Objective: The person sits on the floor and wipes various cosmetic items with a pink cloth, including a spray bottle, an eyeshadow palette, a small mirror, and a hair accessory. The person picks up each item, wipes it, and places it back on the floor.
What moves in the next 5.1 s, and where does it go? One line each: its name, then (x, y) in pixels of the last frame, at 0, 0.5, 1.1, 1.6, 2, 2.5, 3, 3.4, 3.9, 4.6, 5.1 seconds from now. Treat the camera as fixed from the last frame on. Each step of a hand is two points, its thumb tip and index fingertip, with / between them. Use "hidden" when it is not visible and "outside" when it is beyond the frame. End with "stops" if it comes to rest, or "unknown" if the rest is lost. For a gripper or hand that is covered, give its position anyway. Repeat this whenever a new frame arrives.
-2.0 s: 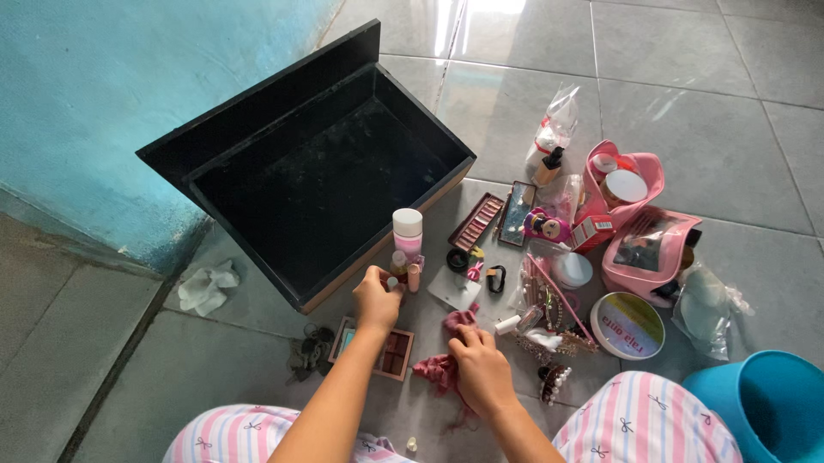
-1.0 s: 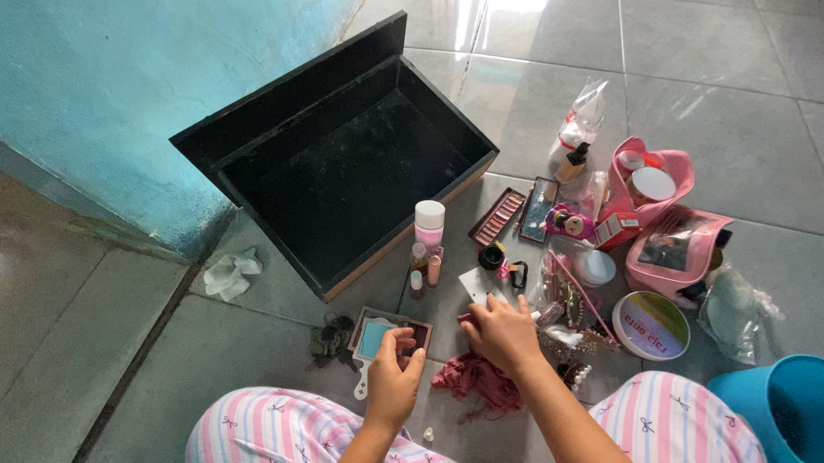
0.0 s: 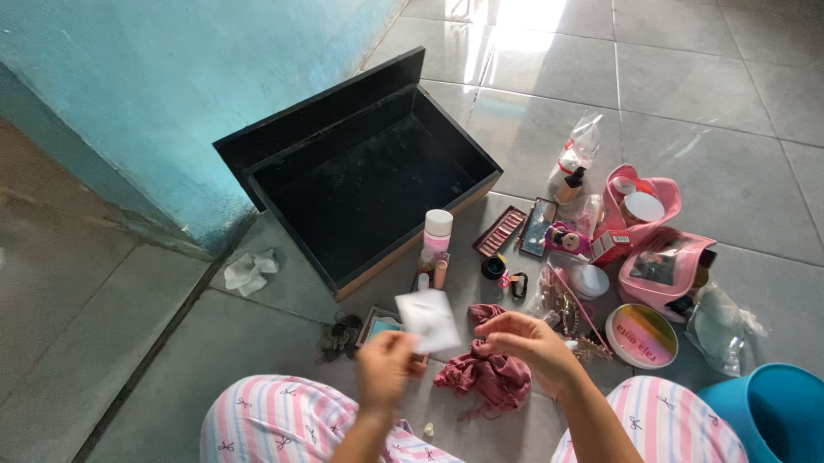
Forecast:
white square card: (427, 320) (354, 284) (255, 269) (259, 274) (265, 281) stops
white cotton pad: (556, 340) (556, 340) (556, 340) (556, 340) (556, 340) (554, 338) (552, 319) (500, 304) (291, 271) (246, 257) (246, 257)
left hand: (413, 338)/(417, 344) (337, 308)/(342, 302) (247, 289)/(245, 286) (268, 277)/(280, 295) (384, 312)/(363, 289) (495, 368)/(493, 343) (526, 347)/(527, 341) (496, 312)/(490, 307) (274, 281)/(278, 281) (274, 278)/(288, 286) (461, 324)/(458, 308)
right hand: (494, 337)/(486, 330) (381, 294)/(378, 293) (283, 279)/(285, 277) (323, 276)/(325, 266) (456, 319)/(452, 307) (566, 343)/(568, 336) (572, 319)/(566, 318) (520, 294)/(506, 294) (331, 297)/(328, 297) (306, 294)/(300, 271) (532, 304)/(523, 293)

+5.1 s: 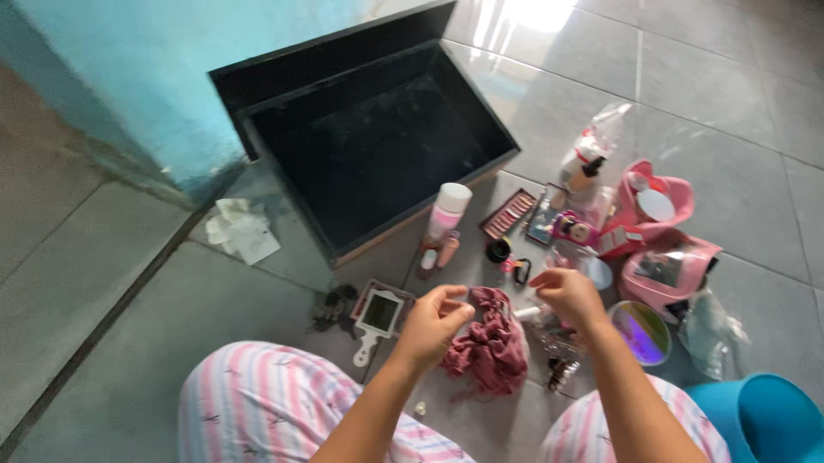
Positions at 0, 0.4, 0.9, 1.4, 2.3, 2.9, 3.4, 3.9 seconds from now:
pink cloth: (489, 347) (489, 347) (489, 347) (487, 354) (509, 320) (506, 323) (497, 377) (498, 369)
dark red lip tint bottle with white cap: (533, 313) (535, 307) (547, 296) (481, 302) (494, 297) (504, 294) (500, 327) (480, 325)
left hand: (471, 309)/(467, 293) (505, 340)/(501, 326) (518, 327)/(513, 314) (481, 333)/(479, 317) (512, 355)/(516, 350) (525, 349)/(508, 345) (489, 309)/(487, 308) (466, 301)/(460, 303)
right hand: (537, 294)/(529, 283) (529, 318)/(527, 306) (574, 287)/(561, 281) (506, 336)/(512, 329) (515, 309)/(518, 283) (514, 316)/(507, 284) (517, 313)/(493, 325) (507, 324)/(485, 313)

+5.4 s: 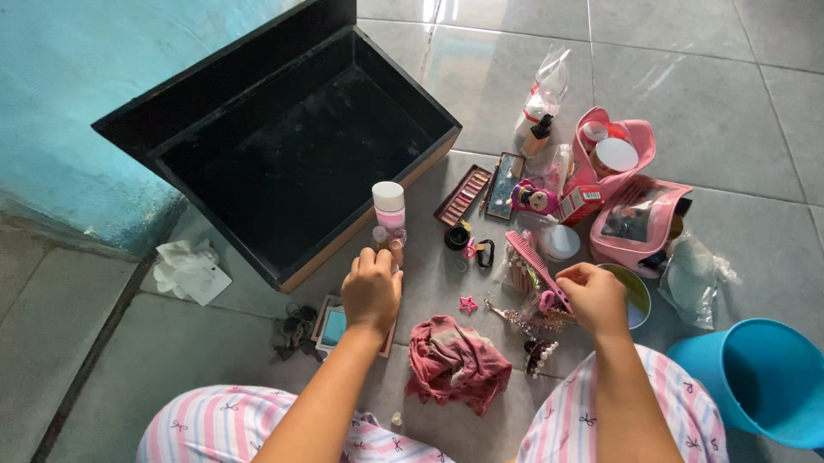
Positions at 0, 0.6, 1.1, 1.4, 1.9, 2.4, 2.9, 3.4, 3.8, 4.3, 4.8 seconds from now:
pink cloth: (457, 363) (457, 363) (474, 375) (476, 385) (466, 388) stops
pink comb: (537, 268) (538, 257) (554, 302) stops
gold and pearl hair claw clips: (525, 277) (525, 277) (523, 274) (524, 276) (518, 271) (514, 300) (446, 305) (439, 322) (438, 330) (424, 336) (427, 349)
pink hair tie: (548, 301) (548, 301) (548, 301) (548, 301) (548, 301) (548, 301) (548, 301) (548, 301) (548, 301) (465, 332) (430, 326)
left hand: (402, 273)/(388, 263) (443, 321)/(436, 314) (463, 386)/(456, 371) (462, 390)/(454, 377) (462, 348)/(459, 333) (485, 302)/(476, 271) (436, 289)/(445, 295) (434, 305)/(427, 303) (442, 314)/(435, 297) (431, 324)/(420, 309) (425, 305)/(423, 300)
right hand: (560, 280)/(561, 276) (556, 287)/(564, 277) (517, 298)/(533, 294) (525, 294)/(539, 291) (538, 271)/(534, 266) (543, 275)/(523, 272) (567, 268)/(554, 266) (515, 309)/(528, 296) (516, 317)/(505, 300) (463, 331)/(476, 324) (438, 325)/(435, 315)

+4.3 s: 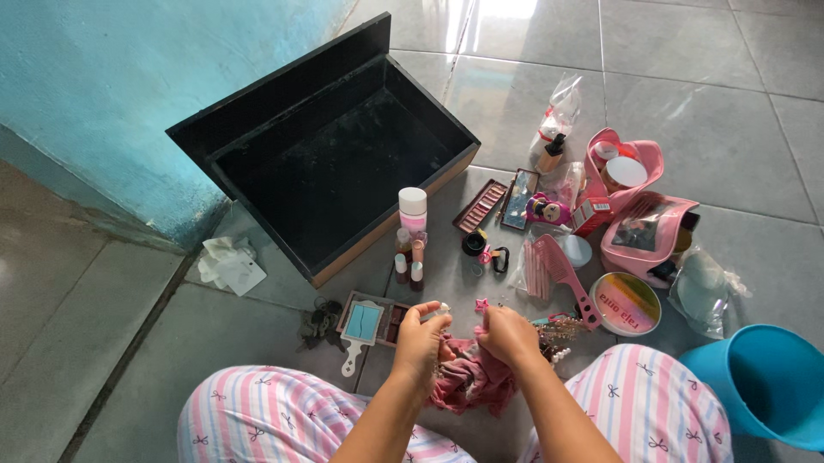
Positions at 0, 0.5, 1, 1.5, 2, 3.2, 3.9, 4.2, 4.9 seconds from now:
gold and pearl hair claw clips: (442, 328) (445, 337) (463, 350) (454, 347) (456, 344) (455, 333) (481, 336) (482, 338) (489, 351)
pink hair tie: (480, 332) (447, 315) (453, 308) (443, 315) (429, 305) (424, 300) hidden hidden hidden
pink star hair clip: (482, 306) (482, 306) (482, 306) (482, 306) (482, 306) (493, 266) (466, 287) (466, 304) (476, 306)
rose gold beaded hair clip: (558, 329) (558, 329) (509, 314) (502, 304) (500, 312) hidden hidden hidden hidden
left hand: (449, 316)/(438, 305) (444, 296)/(442, 294) (452, 307)/(462, 294) (445, 297)/(451, 310) (433, 297)/(447, 307) (426, 291)/(457, 295) (447, 276)/(486, 286) (442, 278)/(486, 288) (487, 320)/(486, 308)
right hand: (478, 331)/(490, 325) (456, 314)/(453, 307) (517, 322)/(525, 309) (508, 304)/(515, 300) (515, 305)/(519, 303) (496, 271)/(503, 278) (477, 282)/(472, 286) (481, 303)/(472, 305) (553, 338)/(562, 327)

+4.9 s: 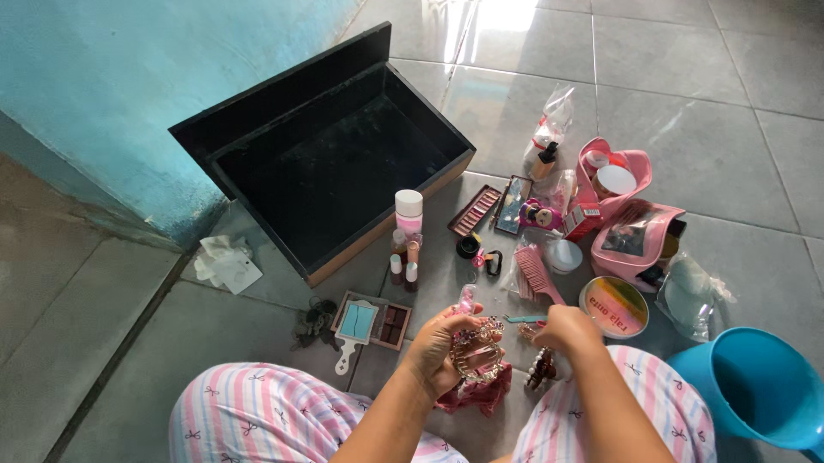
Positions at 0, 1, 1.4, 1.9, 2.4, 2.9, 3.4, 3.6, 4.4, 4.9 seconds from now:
gold and pearl hair claw clips: (478, 351) (478, 356) (468, 363) (461, 366) (458, 366) (449, 360) (430, 349) (402, 345) (273, 319) (274, 317)
dark claw clip with pearls: (541, 369) (541, 369) (525, 372) (545, 349) (531, 343) (505, 311) (441, 316) (410, 314) (290, 312) (296, 316)
left hand: (475, 319)/(474, 308) (467, 312)/(474, 320) (457, 319)/(460, 326) (453, 322)/(456, 328) (450, 321)/(453, 328) (436, 315)/(445, 320) (409, 296)/(438, 305) (389, 296)/(410, 300) (257, 279)/(285, 289) (240, 286)/(264, 301)
right hand: (540, 341)/(549, 330) (509, 323)/(516, 333) (520, 366)/(528, 358) (539, 332)/(546, 325) (533, 358)/(539, 328) (519, 299)/(490, 287) (437, 319)/(432, 293) (403, 336)/(402, 292) (275, 310)/(271, 294) (290, 315)/(285, 298)

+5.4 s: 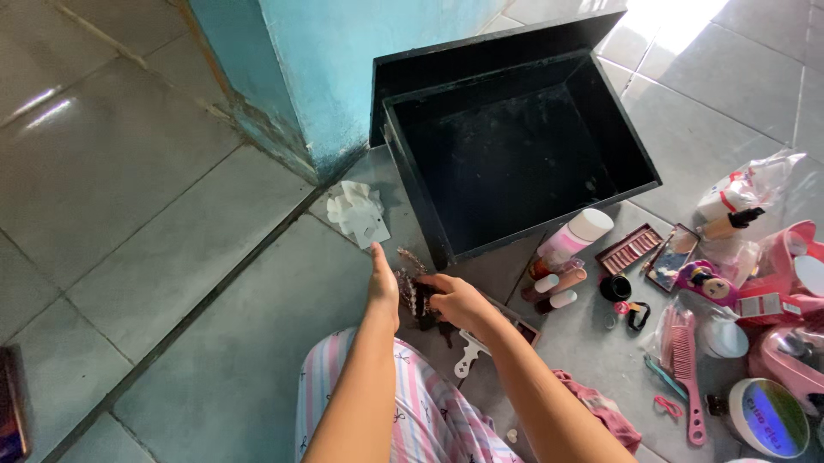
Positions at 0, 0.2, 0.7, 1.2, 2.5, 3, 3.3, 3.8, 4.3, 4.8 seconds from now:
pink cloth: (601, 412) (601, 412) (601, 412) (601, 412) (598, 432) (622, 415) (619, 418) (648, 424) (646, 410) (590, 415)
gold and pearl hair claw clips: (409, 286) (405, 286) (406, 285) (409, 300) (401, 305) stops
small white round jar: (724, 338) (724, 338) (724, 338) (724, 338) (724, 338) (721, 335) (721, 339) (716, 346) (673, 381) (625, 401)
left hand: (373, 245)/(380, 264) (360, 245)/(371, 259) (370, 245)/(392, 254) (378, 246)/(394, 268) (597, 402)/(595, 384) (605, 363)/(615, 369) (613, 381)/(626, 392) (674, 422)/(673, 393) (681, 405)/(636, 348) (582, 356)/(604, 370)
right hand: (435, 301)/(421, 276) (429, 287)/(416, 264) (406, 292)/(399, 274) (420, 302)/(409, 276) (621, 409)/(624, 404) (719, 351)/(747, 332) (712, 352)/(753, 337) (729, 364)/(737, 338) (674, 418)/(696, 356) (655, 454)/(661, 382)

